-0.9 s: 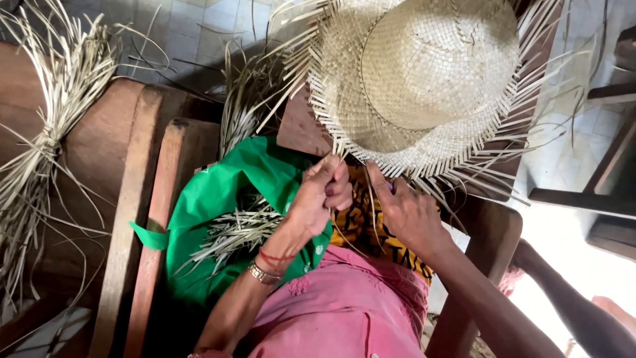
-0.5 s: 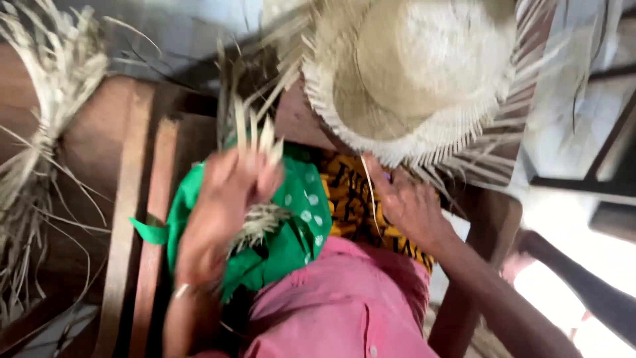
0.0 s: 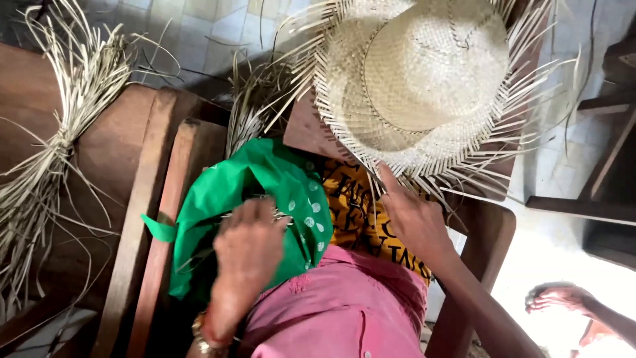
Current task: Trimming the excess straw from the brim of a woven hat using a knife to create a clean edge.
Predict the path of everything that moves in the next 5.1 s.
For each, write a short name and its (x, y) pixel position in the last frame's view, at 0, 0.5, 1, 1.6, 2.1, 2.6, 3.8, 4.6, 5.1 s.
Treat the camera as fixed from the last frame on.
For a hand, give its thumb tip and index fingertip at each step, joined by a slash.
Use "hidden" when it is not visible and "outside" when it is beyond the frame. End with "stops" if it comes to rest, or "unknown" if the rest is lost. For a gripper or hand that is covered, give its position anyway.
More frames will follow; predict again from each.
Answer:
woven straw hat: (417, 78) (417, 78) (417, 78) (417, 78) (417, 78) (417, 78) (417, 78) (446, 76) (412, 79)
knife with purple handle: (388, 181) (406, 181) (385, 185) (383, 182) (380, 178) (381, 177) hidden (576, 105) (453, 153)
small bunch of straw ends: (375, 185) (377, 180) (352, 177) (353, 180) (352, 180) (351, 182) hidden hidden hidden
left hand: (292, 223)/(273, 205) (407, 182)/(394, 197) (357, 172)/(360, 176) (356, 168)/(357, 175) (355, 165)/(356, 175) (352, 166)/(359, 173) (306, 211)/(307, 205) (438, 49)/outside (340, 150)/(325, 160)
right hand: (389, 199)/(382, 164) (413, 205)/(413, 183) (406, 202)/(387, 179) (405, 196)/(380, 175) (398, 192)/(376, 169) (396, 193)/(373, 169) (426, 198)/(418, 178) (567, 91)/(555, 94) (448, 176)/(438, 160)

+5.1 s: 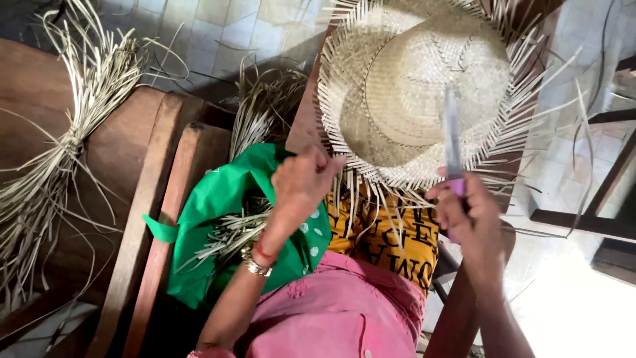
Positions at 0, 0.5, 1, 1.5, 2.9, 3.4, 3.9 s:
knife with purple handle: (454, 169) (365, 189) (360, 181) (356, 177) (356, 180) (359, 184) (356, 179)
small bunch of straw ends: (344, 187) (344, 187) (327, 164) (328, 163) (328, 158) (321, 156) (240, 214)
left hand: (343, 161)/(327, 170) (332, 164)/(328, 160) (324, 167)/(318, 161) (338, 171)/(340, 171) (334, 164)/(345, 178) (327, 150)/(331, 167) (246, 217)/(252, 232)
right hand: (449, 192)/(440, 175) (376, 212)/(369, 185) (370, 204)/(359, 172) (371, 202)/(351, 169) (368, 201)/(353, 166) (369, 198)/(354, 166) (378, 211)/(356, 175)

